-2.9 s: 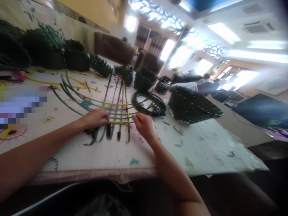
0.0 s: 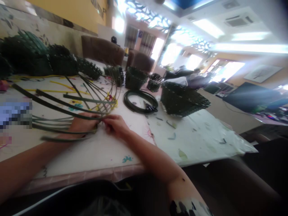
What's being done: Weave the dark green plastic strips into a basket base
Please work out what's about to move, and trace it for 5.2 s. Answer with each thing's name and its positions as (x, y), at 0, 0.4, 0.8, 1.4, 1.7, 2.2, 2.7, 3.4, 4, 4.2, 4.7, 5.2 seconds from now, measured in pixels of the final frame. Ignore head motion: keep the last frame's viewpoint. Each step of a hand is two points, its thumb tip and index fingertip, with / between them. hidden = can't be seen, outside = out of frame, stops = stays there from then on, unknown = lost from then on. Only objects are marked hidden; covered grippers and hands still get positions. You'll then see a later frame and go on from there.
woven lattice of dark green strips with yellow ties: (103, 110) (103, 108) (104, 109) (105, 109) (106, 110) (106, 111) (105, 109) (107, 109) (106, 109) (106, 110) (111, 115) (105, 120)
left hand: (101, 118)/(100, 120) (103, 120)/(102, 116) (108, 120)/(104, 118) (104, 117)/(105, 114) (105, 117)/(106, 114) (105, 118)/(105, 116) (104, 115)/(104, 114) (106, 120)/(108, 117) (105, 117)/(106, 115) (105, 119)/(107, 115) (100, 122)/(103, 125) (97, 121)/(96, 122)
right hand: (103, 120)/(102, 119) (102, 117)/(101, 115) (103, 117)/(104, 120) (102, 118)/(106, 118) (105, 113)/(108, 120) (105, 116)/(108, 119) (106, 114)/(100, 111) (104, 116)/(111, 120) (106, 114)/(105, 118) (105, 117)/(105, 121) (133, 105)/(132, 105) (129, 102)/(131, 110)

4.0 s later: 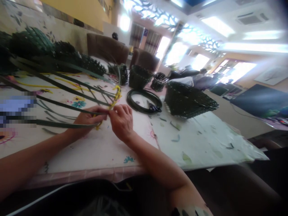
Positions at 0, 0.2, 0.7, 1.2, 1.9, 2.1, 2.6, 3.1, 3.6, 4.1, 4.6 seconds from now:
woven lattice of dark green strips with yellow ties: (108, 107) (109, 108) (113, 113) (108, 118) (106, 120) (106, 120) (107, 121) (105, 120) (103, 121) (97, 119) (99, 118)
left hand: (108, 115)/(109, 113) (108, 117)/(110, 114) (103, 120)/(105, 123) (100, 119)/(98, 120) (102, 123)/(101, 109) (103, 120)/(107, 110) (107, 121)/(110, 112) (103, 115)/(107, 111) (99, 111)/(102, 111) (84, 104)/(86, 104) (71, 120)/(83, 120)
right hand: (109, 112)/(108, 116) (107, 115)/(107, 119) (137, 104)/(136, 104) (133, 101)/(134, 109) (125, 102)/(120, 117) stops

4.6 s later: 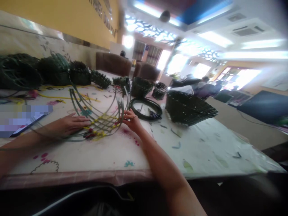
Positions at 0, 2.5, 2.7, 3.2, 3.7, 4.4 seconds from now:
woven lattice of dark green strips with yellow ties: (103, 125) (107, 128) (109, 128) (106, 131) stops
left hand: (79, 126)/(90, 126) (107, 118)/(108, 118) (116, 130)/(118, 120) (116, 131)/(116, 119) (112, 127)/(111, 118) (114, 126)/(114, 115)
right hand: (119, 121)/(118, 120) (122, 128)/(125, 129) (126, 126)/(129, 128) (113, 131)/(116, 121) stops

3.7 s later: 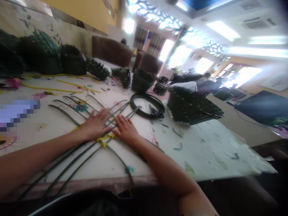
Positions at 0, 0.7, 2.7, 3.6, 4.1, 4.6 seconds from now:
woven lattice of dark green strips with yellow ties: (104, 130) (103, 130) (93, 127) (88, 135) (106, 127) (106, 125)
coil of dark green plastic strip: (147, 106) (147, 106) (147, 106) (149, 105) (154, 105) (154, 105)
left hand: (110, 126)/(110, 115) (113, 125)/(113, 112) (110, 122)/(112, 115) (108, 133)/(111, 125) (123, 129)/(126, 122) (100, 122)/(104, 113)
right hand: (110, 130)/(114, 118) (111, 131)/(115, 118) (114, 133)/(109, 134) (146, 115)/(142, 110) (122, 130)/(122, 116) (121, 130)/(124, 117)

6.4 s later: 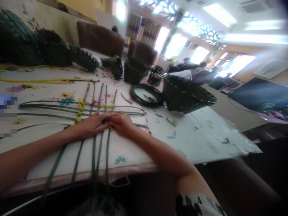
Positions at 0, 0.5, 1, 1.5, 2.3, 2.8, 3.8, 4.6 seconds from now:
left hand: (109, 125)/(113, 118) (110, 125)/(112, 117) (110, 125)/(110, 126) (112, 126)/(114, 110) (110, 125)/(114, 122) (110, 125)/(114, 122) (96, 104)/(97, 104) (98, 111)/(101, 111)
right hand: (106, 124)/(108, 127) (109, 130)/(113, 127) (117, 115)/(116, 120) (103, 127)/(105, 115) (107, 110)/(104, 108) (108, 105)/(102, 104) (100, 114)/(101, 114) (103, 109)/(99, 105)

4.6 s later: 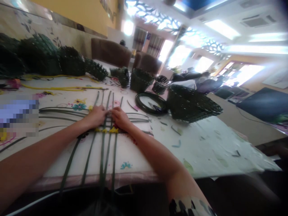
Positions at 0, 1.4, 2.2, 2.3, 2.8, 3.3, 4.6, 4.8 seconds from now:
left hand: (106, 116)/(109, 116) (92, 109)/(93, 108) (83, 128)/(89, 120) (87, 128)/(90, 122) (99, 129)/(97, 126) (105, 125)/(105, 114) (117, 132)/(119, 128) (117, 132)/(119, 128)
right hand: (111, 115)/(107, 111) (103, 124)/(101, 116) (104, 121)/(101, 116) (104, 121)/(101, 116) (104, 121)/(100, 116) (104, 120)/(102, 111) (114, 125)/(114, 127) (117, 139)/(114, 140)

